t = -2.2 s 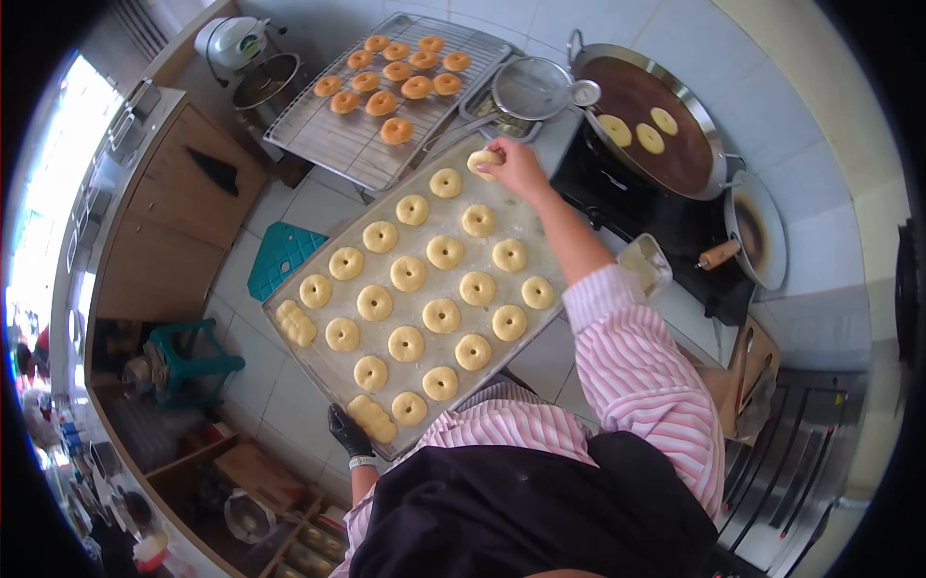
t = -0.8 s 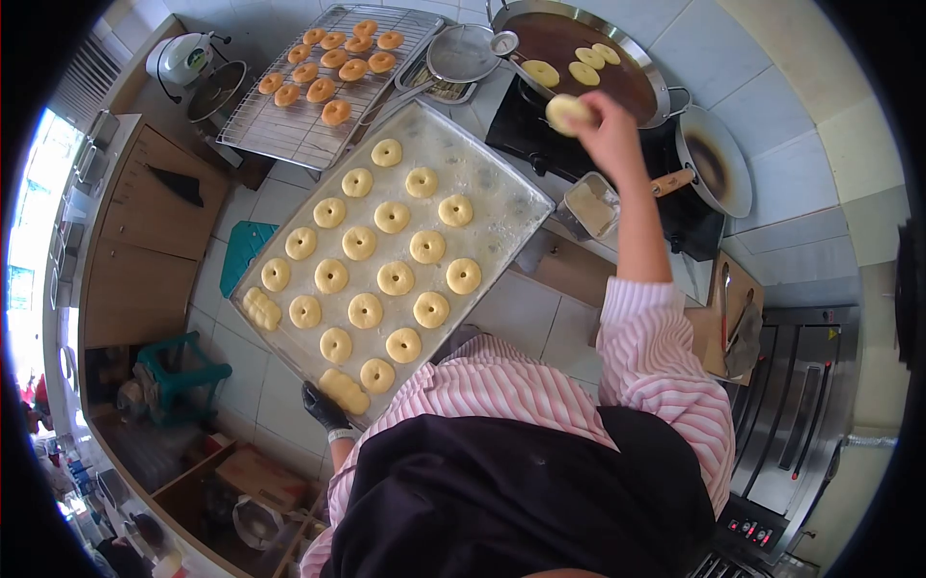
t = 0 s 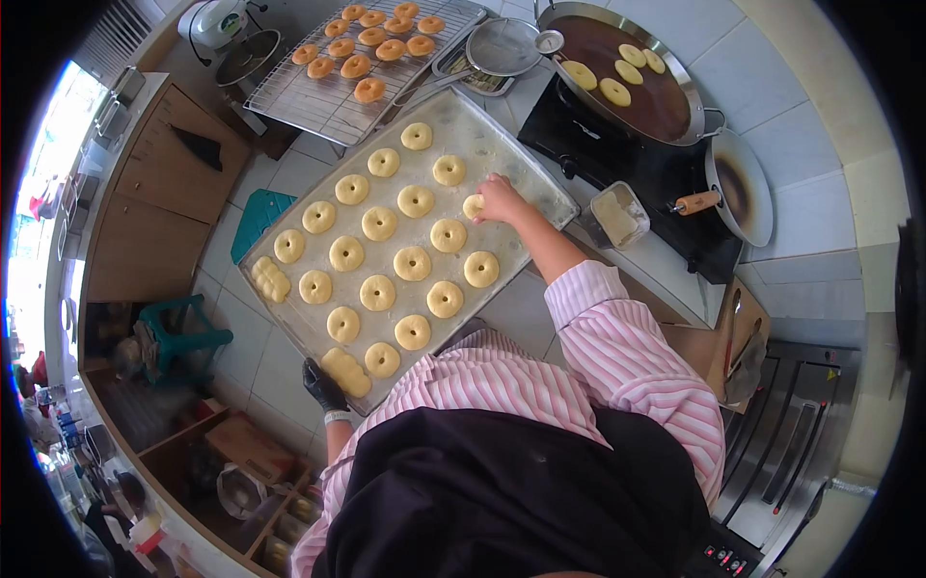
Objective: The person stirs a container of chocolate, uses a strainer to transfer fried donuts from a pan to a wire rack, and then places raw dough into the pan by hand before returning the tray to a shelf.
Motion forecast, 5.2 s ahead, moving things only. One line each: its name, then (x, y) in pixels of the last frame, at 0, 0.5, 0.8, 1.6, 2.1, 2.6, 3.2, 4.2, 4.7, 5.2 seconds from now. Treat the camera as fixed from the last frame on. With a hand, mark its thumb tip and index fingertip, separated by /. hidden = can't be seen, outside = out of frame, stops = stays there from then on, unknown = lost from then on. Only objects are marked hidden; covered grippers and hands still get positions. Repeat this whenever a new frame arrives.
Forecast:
raw dough ring: (476, 207) (624, 90) (622, 81) (617, 56) hidden hidden hidden hidden hidden hidden
raw dough ring: (449, 171) (449, 171) (449, 171) (499, 120) (574, 69) hidden hidden hidden hidden hidden
raw dough ring: (417, 136) (417, 136) (417, 136) (417, 136) (417, 136) (411, 136) (630, 91) (611, 80) hidden hidden
raw dough ring: (480, 269) (480, 269) (480, 269) (480, 269) (480, 269) (480, 269) (480, 269) (515, 206) (603, 89) (615, 93)
right hand: (476, 222)/(478, 196) (618, 97)/(629, 85) (572, 80)/(578, 66) (500, 127)/(512, 112) (560, 66)/(567, 51) (406, 149)/(418, 128) (624, 90)/(636, 79) (519, 215)/(529, 199) (576, 98)/(584, 80) (452, 255)/(448, 231)

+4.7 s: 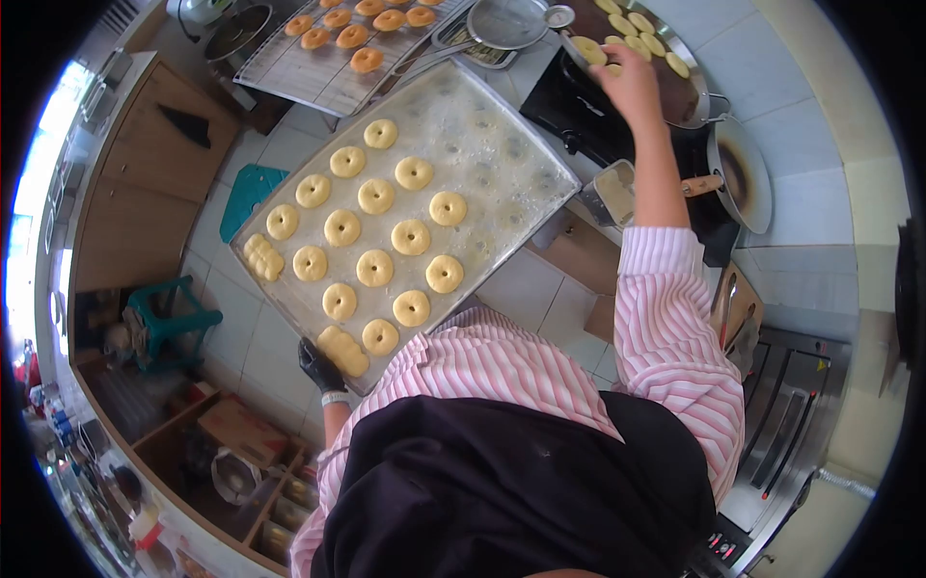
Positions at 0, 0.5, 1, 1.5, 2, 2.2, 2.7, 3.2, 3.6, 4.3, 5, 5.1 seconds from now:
large metal baking tray: (399, 220) (397, 221) (400, 219) (398, 222) (399, 221) (399, 222) (396, 224) (376, 234) (384, 234) (400, 216) (396, 225) (397, 226)
raw dough ring: (447, 208) (447, 217) (640, 80) (625, 68) (625, 68) hidden hidden hidden hidden hidden hidden hidden
raw dough ring: (414, 173) (414, 173) (414, 173) (410, 173) (460, 134) (627, 66) (623, 75) hidden hidden hidden hidden hidden
raw dough ring: (380, 134) (380, 134) (380, 134) (380, 134) (380, 134) (380, 134) (380, 134) (382, 134) (466, 88) (675, 76) hidden hidden
right hand: (588, 75)/(597, 57) (453, 229)/(449, 205) (637, 81)/(648, 69) (416, 186)/(409, 152) (465, 146)/(473, 125) (617, 71)/(630, 61) (456, 98)/(459, 79) (379, 145)/(388, 119) (472, 89)/(481, 75) (673, 74)/(682, 70) (453, 271)/(441, 235) (446, 290)/(435, 250)

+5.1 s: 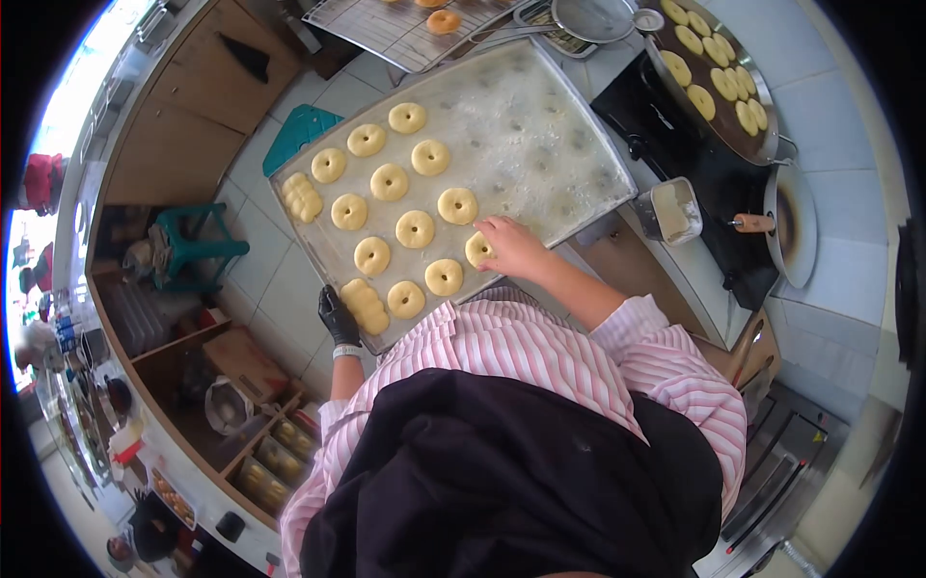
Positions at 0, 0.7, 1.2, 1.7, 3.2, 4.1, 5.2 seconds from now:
raw dough ring: (480, 250) (542, 199) (725, 126) (720, 114) hidden hidden hidden
raw dough ring: (430, 156) (430, 156) (430, 156) (430, 156) (430, 156) (451, 153) hidden
right hand: (483, 267)/(480, 224) (543, 210)/(555, 190) (720, 104)/(733, 93) (458, 228)/(452, 189) (470, 183)/(476, 154) (450, 163)/(463, 142) (577, 197)/(566, 212)

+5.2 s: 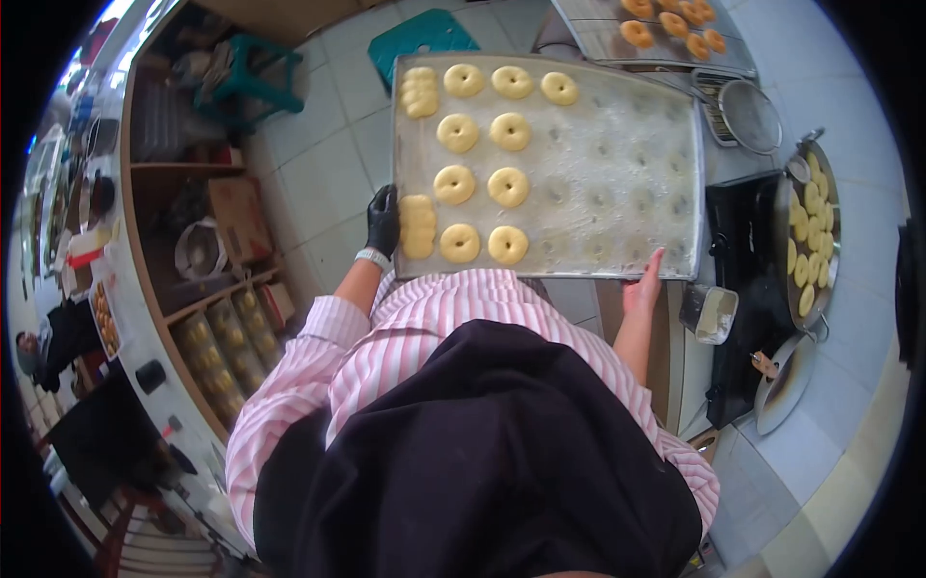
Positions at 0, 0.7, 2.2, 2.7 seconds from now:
large metal baking tray: (547, 171) (543, 170) (502, 290) (452, 277)
left hand: (393, 191)/(396, 187) (397, 176)/(402, 175) (523, 380)/(522, 365) (549, 348)/(543, 331)
right hand: (659, 253)/(639, 257) (670, 265)/(652, 265) (638, 168)/(622, 162) (427, 132)/(441, 117)

